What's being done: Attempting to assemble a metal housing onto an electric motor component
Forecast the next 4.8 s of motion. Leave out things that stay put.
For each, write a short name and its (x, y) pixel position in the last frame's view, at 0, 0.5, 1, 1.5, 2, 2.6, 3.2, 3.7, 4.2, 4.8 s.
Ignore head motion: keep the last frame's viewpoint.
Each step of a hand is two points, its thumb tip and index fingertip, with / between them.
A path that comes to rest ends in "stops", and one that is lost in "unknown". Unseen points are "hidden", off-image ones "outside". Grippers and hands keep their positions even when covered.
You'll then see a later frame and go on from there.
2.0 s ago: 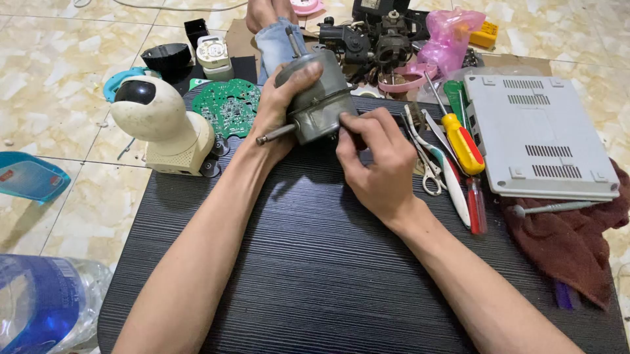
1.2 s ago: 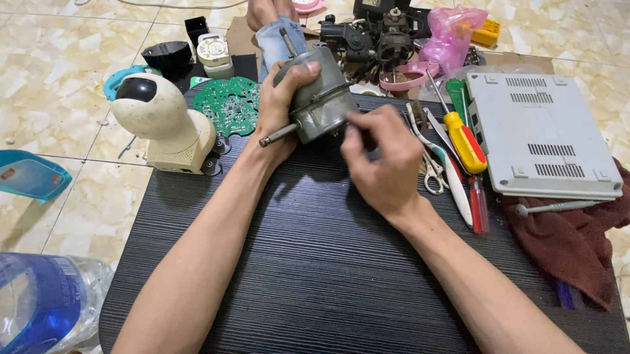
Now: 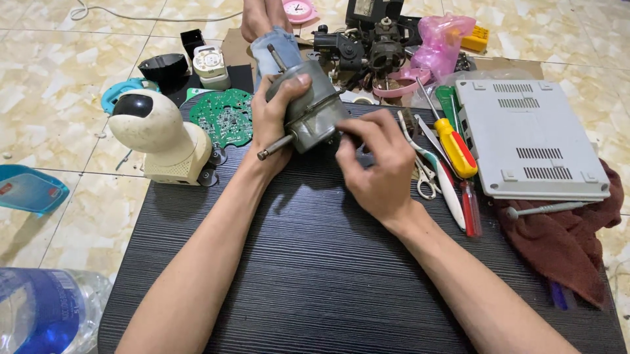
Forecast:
left hand: (312, 75)/(300, 82) (313, 75)/(300, 83) (311, 74)/(298, 82) (313, 72)/(300, 81) (312, 73)/(298, 83) (313, 77)/(299, 87) (312, 76)/(299, 84) (300, 79)/(299, 73) (300, 77)/(298, 78) (311, 71)/(296, 90)
right hand: (345, 136)/(336, 125) (360, 126)/(352, 114) (358, 124)/(348, 115) (374, 138)/(363, 130) (385, 130)/(373, 121) (355, 122)/(350, 114) (339, 132)/(335, 124) (330, 142)/(327, 127) (333, 137)/(330, 118) (309, 151)/(302, 145)

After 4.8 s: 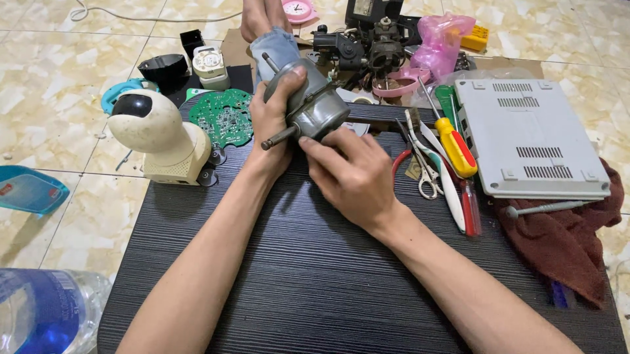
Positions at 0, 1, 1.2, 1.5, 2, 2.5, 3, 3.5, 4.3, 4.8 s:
left hand: (311, 70)/(297, 90) (299, 76)/(296, 80) stops
right hand: (309, 150)/(302, 144) (326, 148)/(317, 125) (318, 145)/(310, 127) (331, 141)/(322, 120) (336, 142)/(325, 120) (333, 135)/(325, 115) (324, 149)/(313, 129) (327, 146)/(318, 126) (336, 142)/(323, 120) (327, 149)/(316, 131)

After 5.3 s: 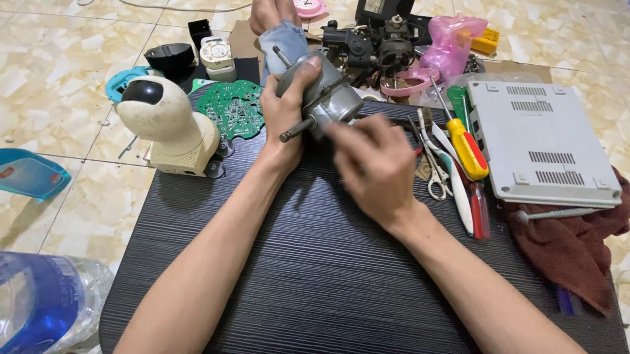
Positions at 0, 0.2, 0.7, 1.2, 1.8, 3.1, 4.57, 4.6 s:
right hand: (340, 145)/(329, 122) (334, 143)/(325, 124) (352, 128)/(344, 109) (337, 142)/(327, 124) (347, 142)/(337, 116) (337, 141)/(323, 121) (334, 133)/(321, 121) (330, 138)/(316, 125)

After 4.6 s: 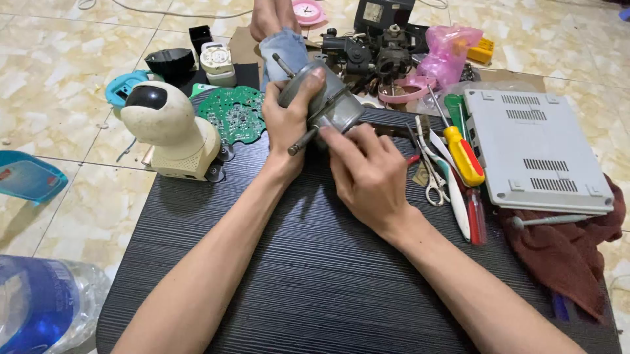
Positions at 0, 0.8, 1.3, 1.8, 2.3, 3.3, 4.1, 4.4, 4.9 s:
right hand: (333, 143)/(319, 130) (350, 138)/(340, 115) (331, 144)/(323, 124) (337, 144)/(325, 124) (343, 136)/(333, 114) (334, 139)/(327, 120) (340, 137)/(328, 121) (346, 129)/(336, 110) (341, 137)/(333, 117)

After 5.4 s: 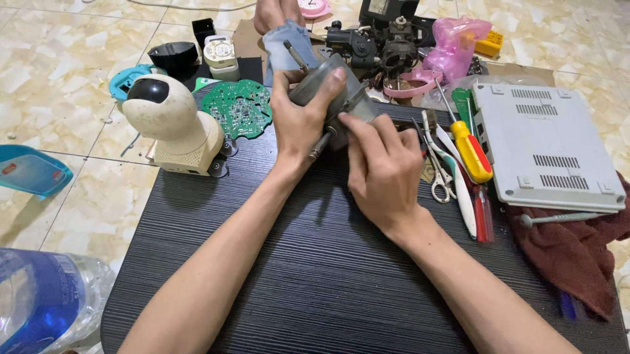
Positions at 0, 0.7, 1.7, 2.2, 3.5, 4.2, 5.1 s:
left hand: (340, 79)/(313, 78) (330, 76)/(309, 80) (338, 69)/(309, 75) (333, 76)/(312, 79) (327, 78)/(314, 80) (328, 79)/(316, 77) (333, 81)/(319, 82)
right hand: (352, 134)/(344, 113) (342, 144)/(336, 120) (350, 131)/(336, 112) (353, 129)/(344, 105) (348, 139)/(337, 110) (361, 124)/(353, 98) (355, 136)/(346, 115)

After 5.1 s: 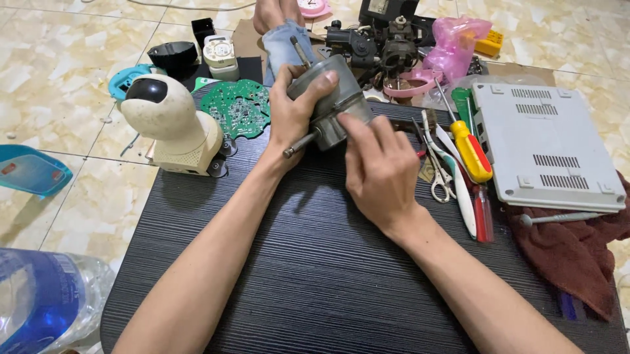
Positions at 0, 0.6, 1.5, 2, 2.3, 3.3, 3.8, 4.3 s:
left hand: (330, 80)/(317, 81) (331, 83)/(319, 79) (327, 74)/(316, 75) (315, 75)/(319, 75) (315, 77)/(321, 67) (314, 78)/(320, 71) (313, 77)/(317, 73) (319, 74)/(317, 74)
right hand: (353, 135)/(343, 114) (365, 126)/(357, 99) (347, 135)/(332, 119) (344, 142)/(332, 117) (348, 140)/(339, 115) (363, 125)/(356, 104) (367, 124)/(362, 102) (360, 130)/(356, 105)

